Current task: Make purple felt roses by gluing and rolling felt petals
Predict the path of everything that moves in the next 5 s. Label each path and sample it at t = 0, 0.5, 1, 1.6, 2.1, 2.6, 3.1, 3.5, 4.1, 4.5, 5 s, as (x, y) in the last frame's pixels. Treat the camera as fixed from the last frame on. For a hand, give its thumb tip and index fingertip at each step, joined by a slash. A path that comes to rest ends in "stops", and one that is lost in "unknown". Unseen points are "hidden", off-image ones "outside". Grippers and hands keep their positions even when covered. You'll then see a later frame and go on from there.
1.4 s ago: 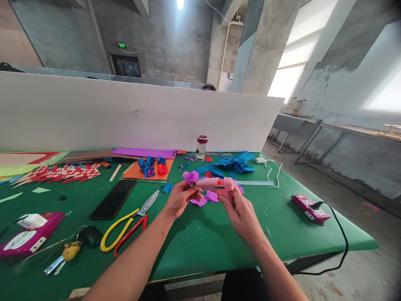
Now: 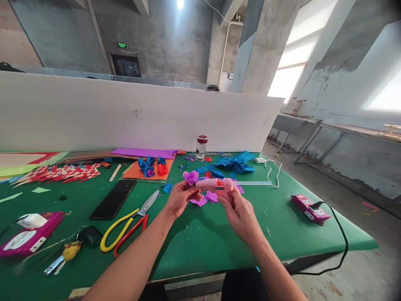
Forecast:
purple felt rose: (191, 177) (190, 177) (186, 175) (190, 178) (192, 179) (192, 179) (193, 178) (188, 175) (182, 169) stops
pink hot glue gun: (219, 185) (226, 184) (220, 213) (209, 218) stops
left hand: (200, 187)/(199, 187) (199, 187)/(198, 187) (196, 184)/(195, 184) (200, 186)/(199, 186) (202, 189)/(201, 187) (200, 187)/(203, 185) (201, 187)/(203, 188) (197, 185)/(198, 186) (188, 180)/(191, 182) (192, 181)/(194, 186) (190, 180)/(193, 181)
right hand: (223, 196)/(220, 182) (229, 194)/(224, 192) (226, 215)/(223, 220) (211, 200)/(215, 195) (191, 186)/(194, 183) (194, 186)/(195, 183) (197, 185)/(197, 184) (215, 171)/(212, 176) (191, 175)/(186, 175) (192, 176)/(190, 175) (196, 173)/(193, 170)

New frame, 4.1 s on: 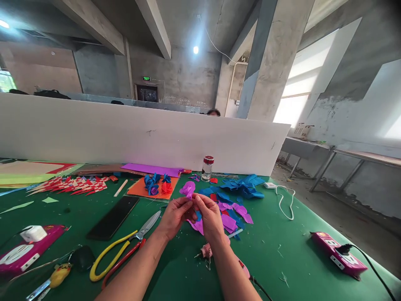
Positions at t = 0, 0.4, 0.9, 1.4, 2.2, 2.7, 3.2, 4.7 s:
purple felt rose: (188, 190) (191, 192) (189, 190) (195, 194) (200, 200) (204, 205) (206, 209) (196, 198)
left hand: (194, 202)/(196, 205) (197, 204)/(200, 209) (195, 203)/(198, 204) (200, 207)/(202, 211) (197, 207)/(201, 210) (198, 209)/(201, 216) (200, 212)/(202, 220) (194, 204)/(197, 207)
right hand: (197, 197)/(192, 197) (197, 198)/(196, 196) (202, 196)/(199, 192) (201, 197)/(199, 194) (210, 194)/(205, 198) (209, 194)/(208, 204) (209, 195)/(209, 206) (208, 194)/(206, 200)

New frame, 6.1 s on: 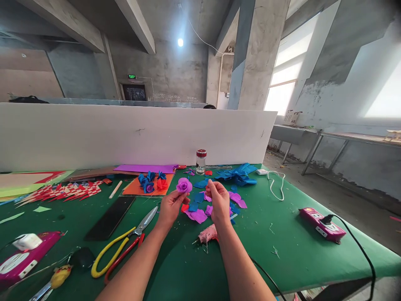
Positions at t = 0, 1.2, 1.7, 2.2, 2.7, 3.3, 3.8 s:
pink hot glue gun: (212, 233) (220, 235) (223, 197) (218, 196) (211, 194) stops
right hand: (210, 180)/(208, 189) (228, 240)/(233, 244) (227, 211)/(228, 207) (216, 210)/(220, 203) (211, 209)/(212, 203) stops

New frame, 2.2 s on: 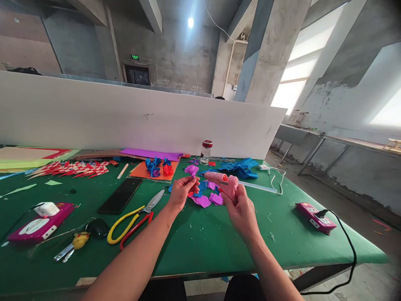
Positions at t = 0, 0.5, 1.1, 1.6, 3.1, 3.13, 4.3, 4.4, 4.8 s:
pink hot glue gun: (225, 182) (217, 181) (217, 180) (218, 180) (219, 181) (219, 181) (226, 181) (226, 182) (235, 192)
right hand: (224, 194)/(227, 188) (219, 193)/(220, 188) (219, 193)/(220, 187) (219, 193)/(220, 187) (220, 192)/(221, 189) (220, 192)/(221, 189) (225, 190)/(225, 192) (225, 188)/(224, 193) (239, 199)/(238, 203)

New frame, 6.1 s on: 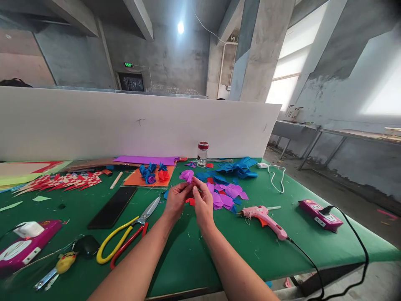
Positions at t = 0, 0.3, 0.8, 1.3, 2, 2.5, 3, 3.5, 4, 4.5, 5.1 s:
purple felt rose: (187, 176) (188, 176) (189, 176) (188, 177) (186, 177) (191, 182) (190, 183) (194, 183) (190, 181) (193, 182) (194, 183)
right hand: (195, 187)/(193, 179) (197, 188)/(194, 179) (197, 188)/(193, 178) (194, 191)/(192, 178) (194, 187)/(194, 182) (191, 188)/(194, 185) (194, 189)/(196, 179) (192, 189)/(193, 184) (201, 189)/(197, 184) stops

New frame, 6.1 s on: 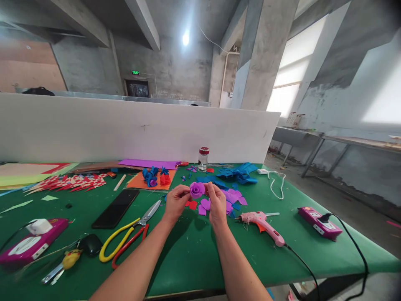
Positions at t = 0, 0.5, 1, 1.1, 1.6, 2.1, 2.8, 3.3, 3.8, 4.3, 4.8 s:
right hand: (209, 183)/(203, 187) (207, 184)/(205, 191) (213, 182)/(206, 190) (216, 182)/(208, 188) (195, 191)/(194, 191) (191, 192)/(193, 193) (203, 188)/(199, 186) (206, 186)/(204, 191) (212, 183)/(208, 189) (206, 189)/(204, 190) (211, 189)/(206, 182)

